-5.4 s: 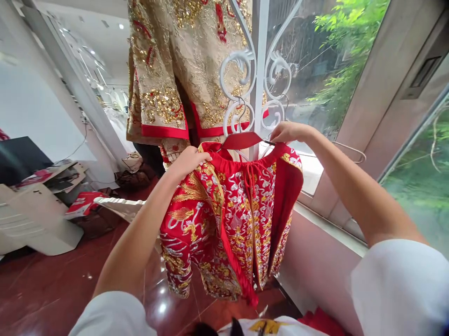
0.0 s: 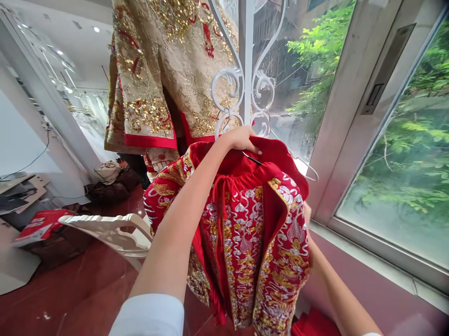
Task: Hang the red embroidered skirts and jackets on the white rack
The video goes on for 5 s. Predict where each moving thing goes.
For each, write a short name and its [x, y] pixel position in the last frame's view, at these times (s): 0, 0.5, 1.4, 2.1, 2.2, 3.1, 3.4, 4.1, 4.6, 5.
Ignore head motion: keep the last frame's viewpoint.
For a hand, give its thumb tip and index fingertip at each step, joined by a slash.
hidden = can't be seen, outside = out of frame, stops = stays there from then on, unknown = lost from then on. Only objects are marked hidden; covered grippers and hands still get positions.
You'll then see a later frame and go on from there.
red embroidered jacket: [172, 196] [179, 193] [187, 179] [187, 182] [187, 182] [182, 200] [179, 200] [211, 212] [214, 210] [217, 206]
red skirt with gold and silver embroidery: [249, 247] [249, 247] [249, 247] [248, 241] [247, 240] [251, 240] [256, 245] hidden hidden [255, 326]
right hand: [294, 199]/[291, 202] [313, 213]/[307, 220] [358, 240]/[350, 236] [260, 197]/[280, 176] [260, 195]/[279, 175] [312, 179]/[305, 182] [335, 151]/[332, 155] [273, 216]/[272, 207] [287, 217]/[284, 227] [289, 225]/[284, 234]

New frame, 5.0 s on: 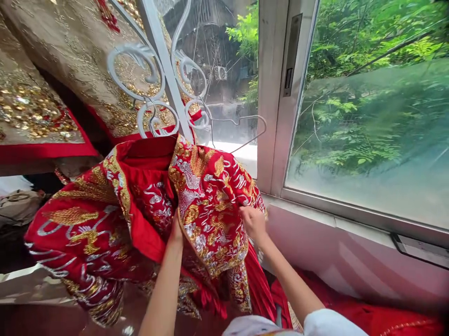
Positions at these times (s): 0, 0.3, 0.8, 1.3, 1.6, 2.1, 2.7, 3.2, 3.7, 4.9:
red embroidered jacket: [168, 210] [169, 211] [166, 233] [176, 227] [183, 217] [189, 220] [185, 205] [186, 202] [189, 198] [185, 197]
right hand: [244, 207]/[242, 216] [253, 177]/[251, 177] [230, 185]/[227, 180] [189, 140]/[196, 150] [191, 128]/[204, 144] [182, 146]/[187, 136] [188, 209]/[196, 220] [194, 216]/[195, 220] unknown

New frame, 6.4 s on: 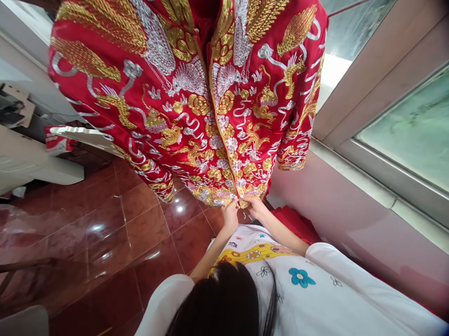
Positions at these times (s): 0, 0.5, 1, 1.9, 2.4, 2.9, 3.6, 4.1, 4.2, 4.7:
red embroidered jacket: [213, 107] [212, 109] [216, 109] [213, 105] [216, 113] [218, 115] [219, 126] [215, 124] [212, 121] [211, 126]
red skirt with gold and silver embroidery: [229, 238] [229, 238] [229, 238] [229, 238] [229, 238] [229, 238] [229, 238] [229, 238] [229, 238] [204, 217]
right hand: [241, 197]/[243, 191] [237, 197]/[238, 194] [236, 203]/[239, 211] [231, 186]/[234, 193] [231, 177]/[232, 185] [232, 147]/[232, 159] [210, 66]/[207, 70] outside outside outside

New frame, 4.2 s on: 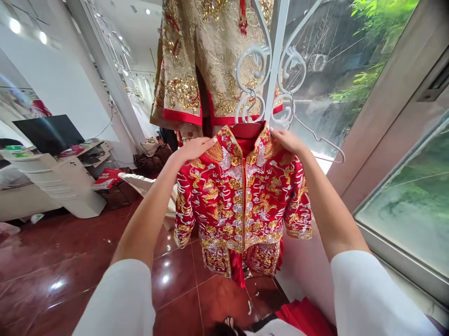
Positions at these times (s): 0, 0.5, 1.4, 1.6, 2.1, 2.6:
red embroidered jacket: [242, 191] [241, 194] [250, 260] [251, 252] [249, 244] [248, 244]
red skirt with gold and silver embroidery: [242, 261] [238, 250] hidden hidden hidden hidden
dark red hanger: [248, 130] [246, 131] [253, 220] [253, 208] [246, 212] [248, 211]
white wire hanger: [312, 140] [312, 140] [312, 140] [312, 140] [312, 140] [280, 136]
left hand: [214, 141]/[210, 147] [217, 146]/[204, 148] [230, 225]/[224, 226] [234, 217]/[227, 220] [229, 216]/[225, 220] [231, 220]/[228, 220]
right hand: [270, 129]/[276, 140] [267, 136]/[275, 148] [271, 225]/[281, 238] [270, 215]/[279, 227] [264, 215]/[268, 225] [284, 132]/[291, 118]

